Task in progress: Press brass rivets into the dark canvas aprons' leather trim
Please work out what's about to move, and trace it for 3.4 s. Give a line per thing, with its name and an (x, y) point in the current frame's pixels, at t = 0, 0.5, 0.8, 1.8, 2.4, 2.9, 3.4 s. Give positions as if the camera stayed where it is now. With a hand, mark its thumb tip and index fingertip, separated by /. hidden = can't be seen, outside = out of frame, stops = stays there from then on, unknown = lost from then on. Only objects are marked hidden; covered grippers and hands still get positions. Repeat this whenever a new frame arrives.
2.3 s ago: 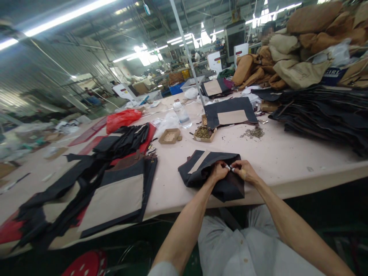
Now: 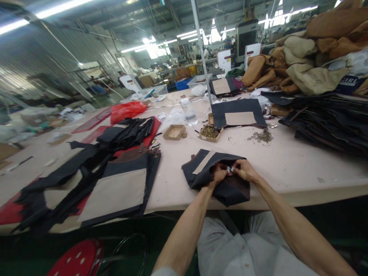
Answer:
left hand: (231, 173)/(229, 169) (232, 169)/(229, 167) (231, 170)/(229, 166) (221, 167)/(220, 165) (221, 174)/(223, 171) (221, 171)/(220, 165) (220, 170)/(219, 169)
right hand: (234, 170)/(234, 171) (233, 168)/(233, 168) (233, 169)/(234, 169) (231, 172)/(229, 168) (230, 173)/(228, 169) (230, 170)/(229, 169) (247, 172)/(241, 169)

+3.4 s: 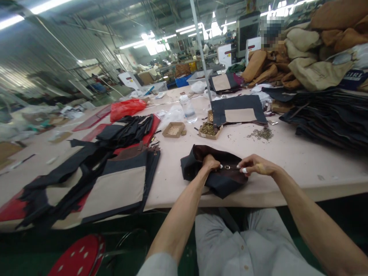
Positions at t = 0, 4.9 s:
right hand: (244, 171)/(238, 168) (236, 174)/(233, 165)

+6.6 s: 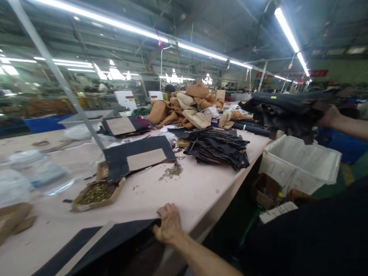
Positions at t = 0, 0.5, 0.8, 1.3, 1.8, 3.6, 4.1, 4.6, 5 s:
dark canvas apron with beige pockets and leather trim: (106, 249) outside outside outside outside (136, 275) outside outside outside
right hand: (156, 228)/(158, 212) (110, 264)/(111, 254) (116, 240)/(109, 236) (68, 273)/(54, 274) outside (176, 219)/(172, 209) (175, 227)/(165, 215) outside/(131, 275) outside

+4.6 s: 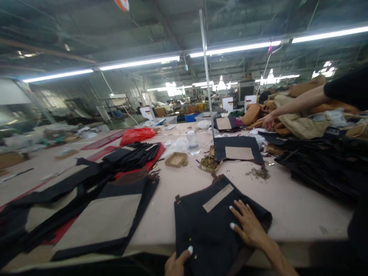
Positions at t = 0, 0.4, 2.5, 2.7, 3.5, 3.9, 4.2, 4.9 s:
dark canvas apron with beige pockets and leather trim: (219, 222) (224, 225) (232, 207) (218, 214) (221, 210) (232, 221) (231, 224) (240, 217)
left hand: (190, 245)/(189, 245) (193, 239)/(195, 239) (215, 203)/(212, 214) (188, 218)/(191, 218) (195, 240)/(184, 223) (201, 269)/(209, 250) outside (215, 229)/(212, 222)
right hand: (237, 224)/(230, 206) (254, 245)/(243, 221) (251, 245)/(240, 222) (247, 242)/(237, 218) unknown

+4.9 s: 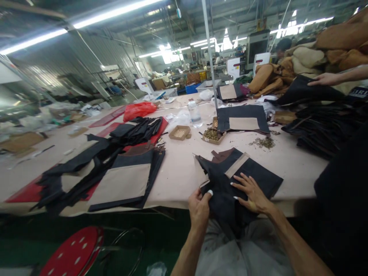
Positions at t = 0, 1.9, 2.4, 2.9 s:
dark canvas apron with beige pockets and leather trim: (236, 184) (111, 181) (118, 169) (126, 154)
left hand: (212, 194)/(210, 188) (109, 174)/(101, 168) unknown

